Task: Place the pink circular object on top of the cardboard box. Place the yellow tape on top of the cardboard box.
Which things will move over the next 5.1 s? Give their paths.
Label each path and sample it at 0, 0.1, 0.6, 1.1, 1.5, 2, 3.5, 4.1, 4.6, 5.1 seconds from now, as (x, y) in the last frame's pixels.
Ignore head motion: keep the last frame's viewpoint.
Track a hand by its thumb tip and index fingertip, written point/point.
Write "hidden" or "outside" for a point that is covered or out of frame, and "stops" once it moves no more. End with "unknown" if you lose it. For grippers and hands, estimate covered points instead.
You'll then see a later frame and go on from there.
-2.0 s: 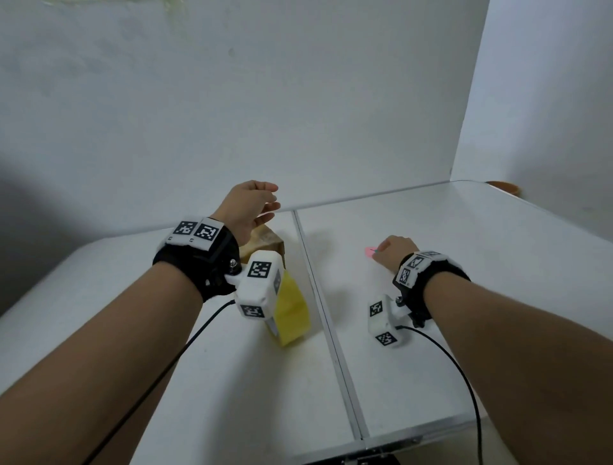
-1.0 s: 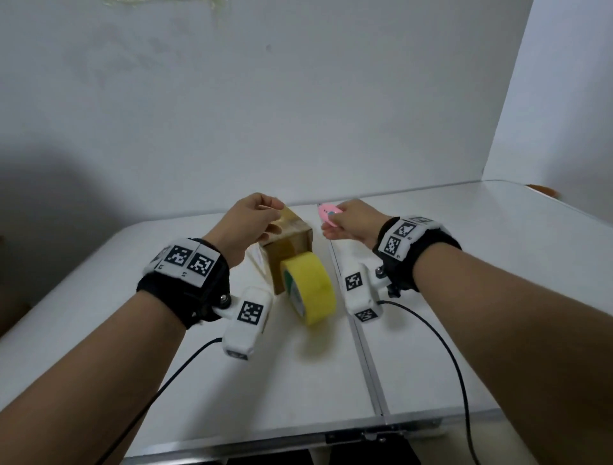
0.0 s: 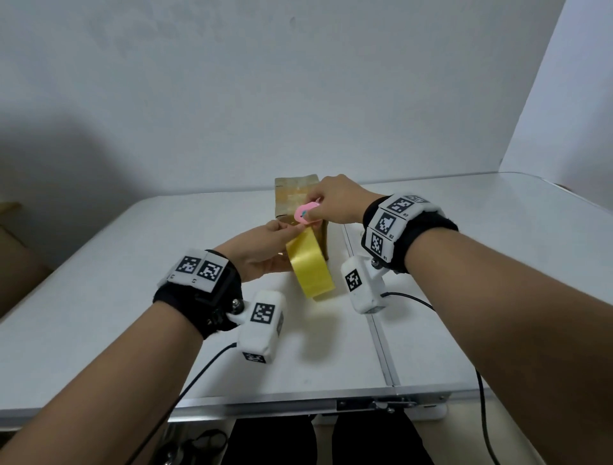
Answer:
pink round cutter: (306, 213) (308, 216) (307, 225) (305, 225) (306, 229) (304, 233) (316, 243) (291, 190) (291, 199) (284, 204)
yellow tape roll: (309, 263) (320, 264) (305, 274) (306, 274) (301, 282) (302, 282) (294, 291) (244, 255) (242, 244) (248, 247)
left hand: (305, 227)/(304, 233) (317, 232)/(311, 234) (308, 241)/(315, 245) (308, 235)/(311, 250) (309, 243)/(314, 254) (310, 243)/(315, 253) (304, 251)/(311, 260) (248, 225)/(246, 222) (246, 213)/(256, 211) (283, 207)/(264, 210)
right hand: (308, 216)/(305, 213) (308, 218)/(305, 217) (308, 225)/(316, 227) (302, 227)/(311, 229) (302, 224)/(305, 222) (299, 234)/(302, 230) (318, 231)/(321, 229) (293, 191)/(296, 201) (291, 189)/(299, 192) (295, 227)/(303, 234)

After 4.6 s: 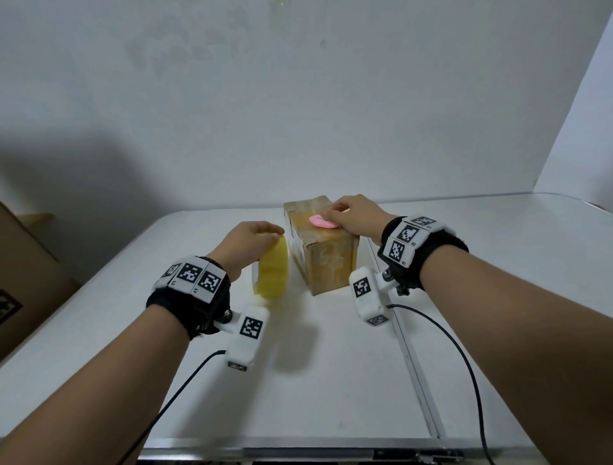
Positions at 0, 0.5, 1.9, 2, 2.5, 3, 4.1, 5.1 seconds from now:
yellow tape roll: (271, 268) (277, 270) (279, 270) (280, 269) (279, 270) (263, 270) (258, 294) (400, 279)
left hand: (275, 234)/(285, 233) (314, 230)/(292, 231) (313, 230)/(292, 230) (312, 230)/(292, 230) (312, 231)/(290, 231) (262, 232)/(269, 233) (265, 250)/(272, 245) (396, 242)/(400, 227)
right hand: (321, 211)/(328, 213) (326, 251)/(333, 257) (325, 281)/(332, 254) (322, 272)/(329, 256) (322, 286)/(331, 255) (328, 288)/(339, 250) (307, 250)/(318, 240) (411, 231)/(408, 248)

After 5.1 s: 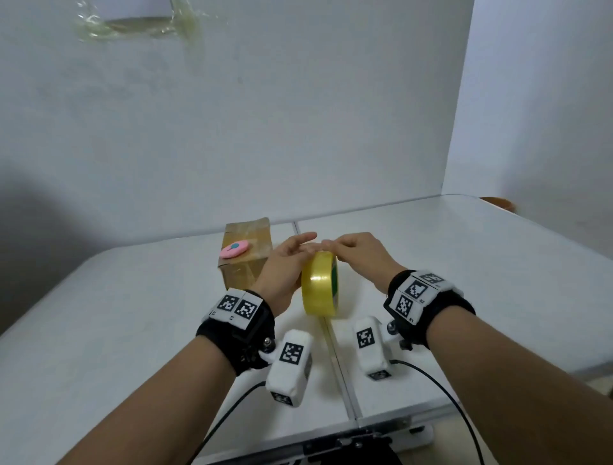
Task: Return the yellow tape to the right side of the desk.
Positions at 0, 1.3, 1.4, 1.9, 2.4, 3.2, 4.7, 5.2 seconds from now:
yellow tape roll: (320, 284) (330, 286) (330, 285) (329, 289) (330, 287) (329, 289) (339, 299) (372, 261)
left hand: (312, 251)/(316, 238) (332, 261)/(325, 246) (332, 260)/(324, 242) (322, 250)/(318, 240) (317, 250)/(321, 248) (321, 244)/(320, 248) (328, 271)/(324, 268) (312, 267)/(322, 255)
right hand: (323, 240)/(324, 256) (333, 238)/(332, 243) (335, 239)/(331, 243) (334, 247)/(328, 231) (338, 246)/(335, 245) (332, 251)/(329, 251) (331, 262)/(331, 274) (358, 251)/(373, 257)

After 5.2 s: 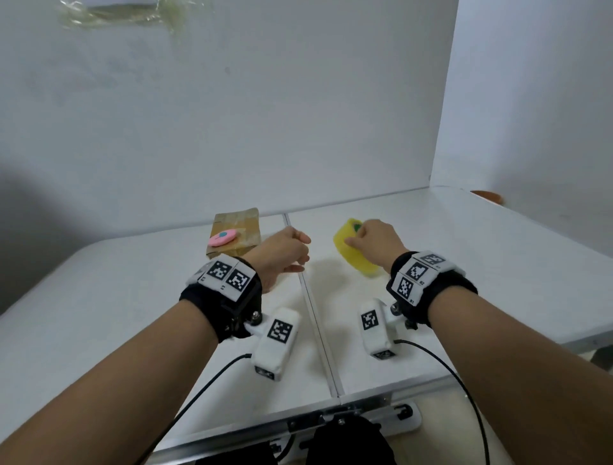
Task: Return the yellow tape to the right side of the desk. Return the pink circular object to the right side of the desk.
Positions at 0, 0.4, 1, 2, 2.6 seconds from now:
pink round cutter: (223, 237) (223, 237) (223, 237) (223, 231) (377, 212)
yellow tape roll: (356, 247) (363, 247) (369, 241) stops
left hand: (298, 254)/(309, 242) (309, 230)/(318, 218) (228, 207)/(243, 194) (175, 240)/(182, 223) (289, 210)/(304, 203)
right hand: (344, 239)/(358, 245) (362, 246)/(366, 247) (268, 207)/(266, 206) (222, 233)/(223, 237) (362, 206)/(369, 211)

